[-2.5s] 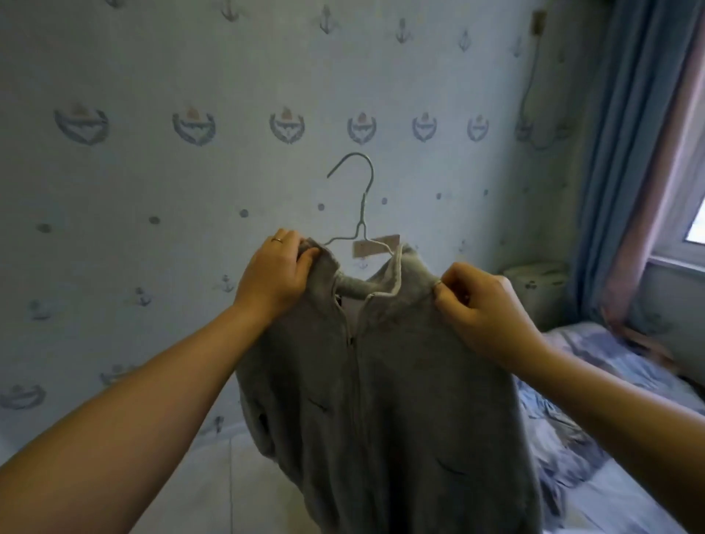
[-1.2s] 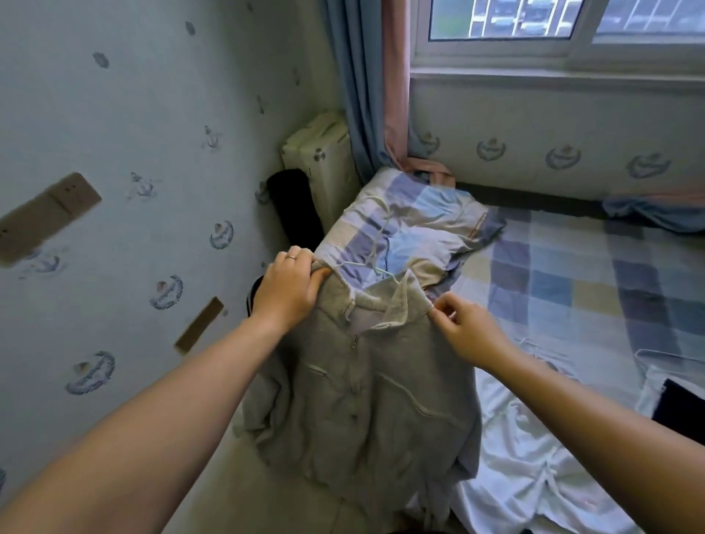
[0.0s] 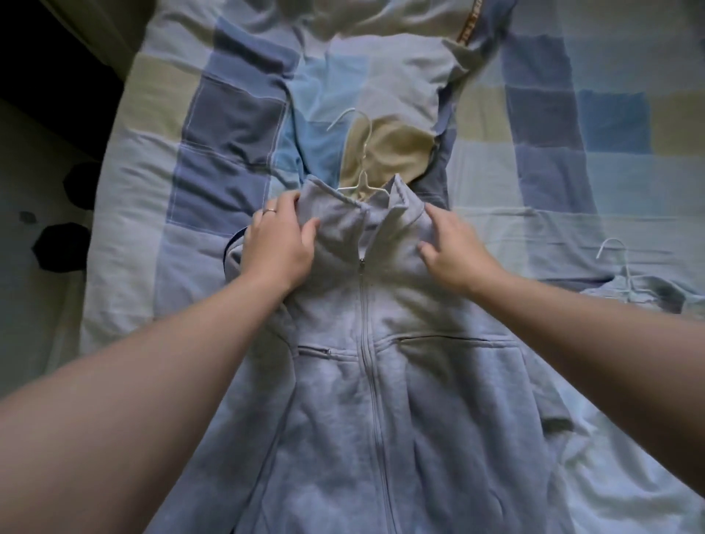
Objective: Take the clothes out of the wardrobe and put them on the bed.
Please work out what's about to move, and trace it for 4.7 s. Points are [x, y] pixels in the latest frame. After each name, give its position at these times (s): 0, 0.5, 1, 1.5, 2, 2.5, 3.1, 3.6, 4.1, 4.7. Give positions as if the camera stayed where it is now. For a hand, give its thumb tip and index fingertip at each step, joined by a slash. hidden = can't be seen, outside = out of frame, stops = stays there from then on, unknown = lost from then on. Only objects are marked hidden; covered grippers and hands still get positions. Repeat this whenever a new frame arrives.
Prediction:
gray zip-up jacket on a hanger: [374, 385] [359, 422] stops
left hand: [313, 217]/[296, 198] [340, 291]/[305, 217] unknown
right hand: [420, 244]/[425, 208] [449, 313]/[462, 234] unknown

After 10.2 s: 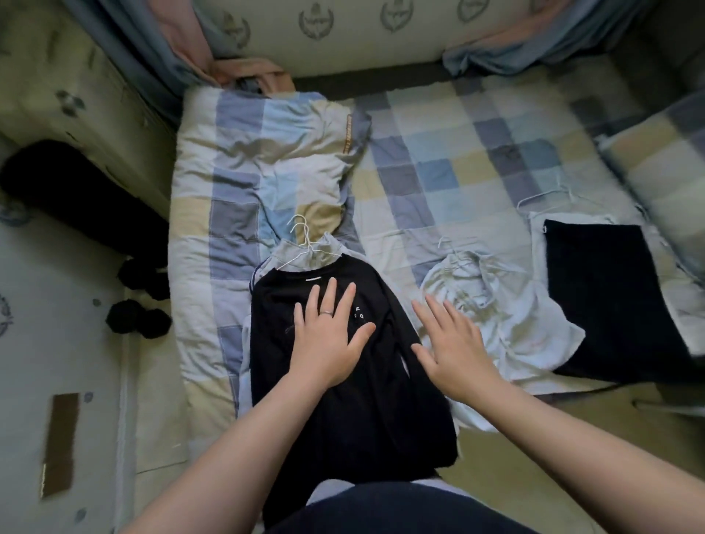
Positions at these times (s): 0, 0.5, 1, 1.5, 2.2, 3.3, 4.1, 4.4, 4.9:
left hand: [369, 319]/[349, 280] [610, 417]/[600, 348] outside unknown
right hand: [414, 341]/[416, 298] [635, 454]/[670, 405] outside unknown

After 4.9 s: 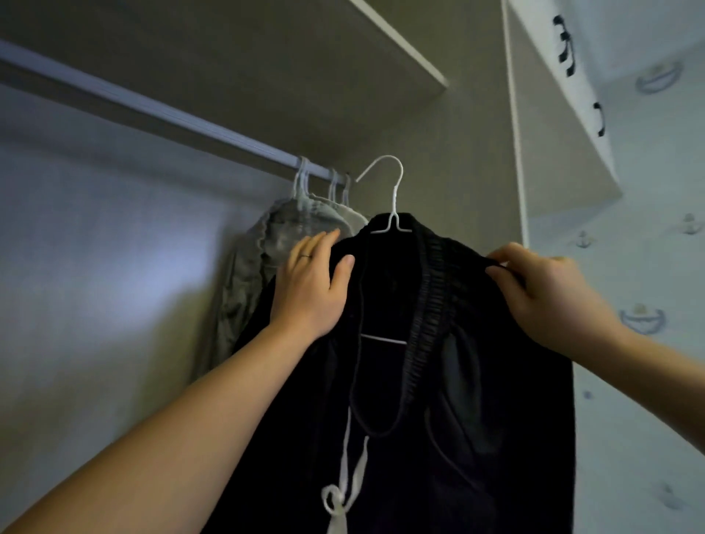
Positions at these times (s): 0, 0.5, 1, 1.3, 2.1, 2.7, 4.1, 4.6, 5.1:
black shorts with white drawstring on a hanger: [408, 396] outside hidden hidden hidden hidden hidden hidden hidden
left hand: [347, 255]/[336, 232] outside/[702, 329] unknown
right hand: [489, 267]/[486, 264] outside unknown

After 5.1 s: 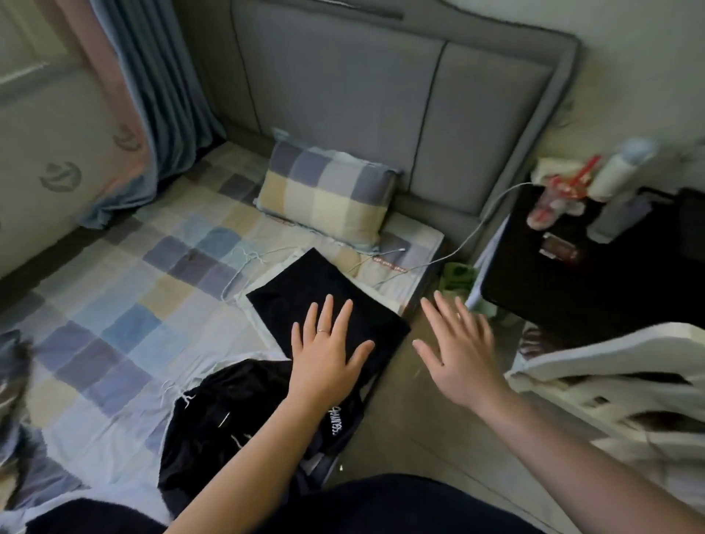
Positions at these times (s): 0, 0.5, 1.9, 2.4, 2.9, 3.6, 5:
left hand: [369, 337]/[346, 295] outside unknown
right hand: [419, 336]/[424, 296] outside unknown

